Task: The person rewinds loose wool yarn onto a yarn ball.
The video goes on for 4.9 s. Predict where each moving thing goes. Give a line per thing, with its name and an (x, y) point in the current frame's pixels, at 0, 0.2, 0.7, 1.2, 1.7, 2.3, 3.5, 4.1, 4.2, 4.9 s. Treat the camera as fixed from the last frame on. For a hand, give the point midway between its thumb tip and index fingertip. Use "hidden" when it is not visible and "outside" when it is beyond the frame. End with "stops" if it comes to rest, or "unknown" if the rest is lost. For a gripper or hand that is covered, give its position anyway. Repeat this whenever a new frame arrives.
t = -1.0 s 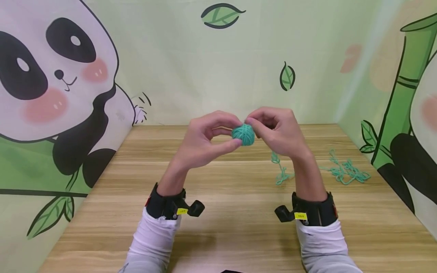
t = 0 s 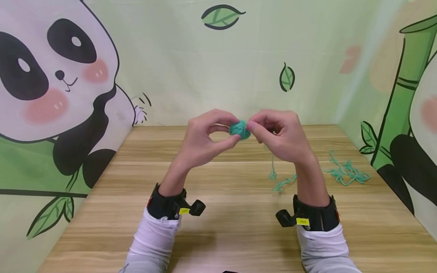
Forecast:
teal yarn ball: (240, 130) (237, 125) (235, 118) (235, 118) (241, 129) (244, 137) (241, 133) (237, 124) (236, 123) (233, 119)
left hand: (234, 132) (233, 128) (228, 121) (227, 121) (232, 130) (235, 137) (235, 135) (232, 127) (231, 125) (226, 121)
right hand: (245, 129) (242, 133) (233, 140) (234, 142) (241, 139) (241, 129) (248, 128) (243, 133) (240, 135) (237, 142)

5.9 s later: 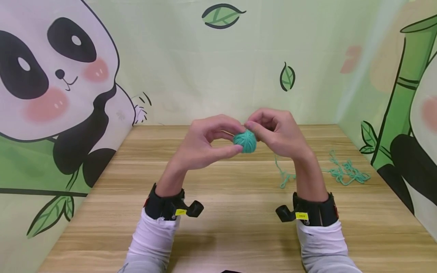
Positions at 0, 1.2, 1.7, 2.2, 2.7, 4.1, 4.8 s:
teal yarn ball: (245, 141) (240, 131) (236, 122) (234, 117) (236, 121) (242, 135) (237, 126)
loose teal yarn strand: (286, 176) (290, 177) (289, 178) (287, 179) (286, 179) (289, 181) (288, 187)
left hand: (237, 141) (234, 132) (230, 124) (227, 120) (226, 122) (236, 135) (231, 127)
right hand: (243, 129) (246, 129) (237, 135) (233, 140) (234, 143) (247, 128) (244, 133)

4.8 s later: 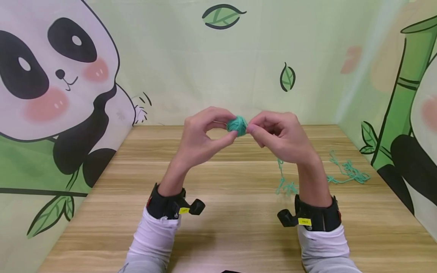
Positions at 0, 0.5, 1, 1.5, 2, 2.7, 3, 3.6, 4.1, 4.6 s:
teal yarn ball: (237, 127) (234, 119) (234, 118) (237, 124) (242, 134) (246, 143) (245, 141) (242, 134) (239, 129) (236, 124)
left hand: (231, 128) (228, 121) (225, 120) (226, 124) (231, 134) (237, 143) (237, 141) (235, 135) (232, 130) (230, 125)
right hand: (245, 133) (236, 139) (232, 142) (235, 142) (239, 140) (241, 129) (244, 129) (247, 128) (248, 129) (241, 134)

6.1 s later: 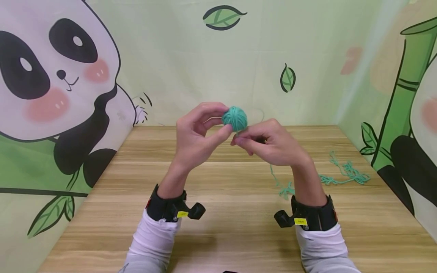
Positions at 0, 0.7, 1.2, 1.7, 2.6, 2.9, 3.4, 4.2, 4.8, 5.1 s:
teal yarn ball: (235, 119) (241, 132) (243, 138) (245, 145) (238, 129) (236, 125) (233, 118) (236, 121) (243, 137) (244, 139)
loose teal yarn strand: (287, 190) (287, 191) (289, 189) (290, 187) (290, 184) (289, 183) (287, 181) (282, 184) (286, 177) (286, 175)
left hand: (225, 121) (231, 132) (234, 138) (238, 144) (233, 130) (231, 127) (227, 120) (227, 123) (234, 137) (235, 139)
right hand: (234, 144) (242, 142) (242, 135) (244, 132) (244, 134) (240, 135) (235, 139) (233, 146) (239, 135) (239, 132)

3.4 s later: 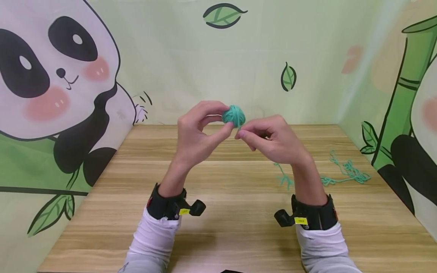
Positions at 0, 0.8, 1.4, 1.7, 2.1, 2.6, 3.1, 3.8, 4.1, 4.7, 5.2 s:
teal yarn ball: (234, 117) (236, 120) (243, 136) (245, 138) (245, 140) (245, 140) (243, 138) (239, 131) (236, 123) (235, 115) (237, 119)
loose teal yarn strand: (287, 180) (282, 183) (287, 176) (286, 174) (287, 174) (286, 174) (286, 171) (287, 168) (283, 169) (276, 173) (277, 170)
left hand: (227, 119) (227, 122) (234, 136) (236, 138) (237, 140) (238, 141) (237, 138) (234, 131) (231, 125) (227, 118) (228, 121)
right hand: (235, 138) (234, 145) (239, 133) (239, 131) (242, 130) (244, 129) (246, 128) (247, 128) (243, 131) (234, 140) (238, 141)

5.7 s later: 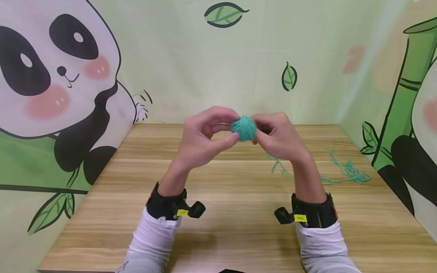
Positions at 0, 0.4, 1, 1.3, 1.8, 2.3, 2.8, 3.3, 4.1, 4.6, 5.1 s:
teal yarn ball: (244, 128) (245, 132) (246, 135) (246, 135) (243, 133) (239, 128) (234, 118) (233, 113) (244, 135) stops
left hand: (233, 128) (235, 133) (237, 134) (237, 135) (236, 133) (234, 128) (229, 120) (225, 115) (234, 135) stops
right hand: (241, 133) (241, 128) (247, 124) (249, 123) (250, 124) (249, 125) (238, 134) (232, 142) (239, 134) (242, 128) (248, 124)

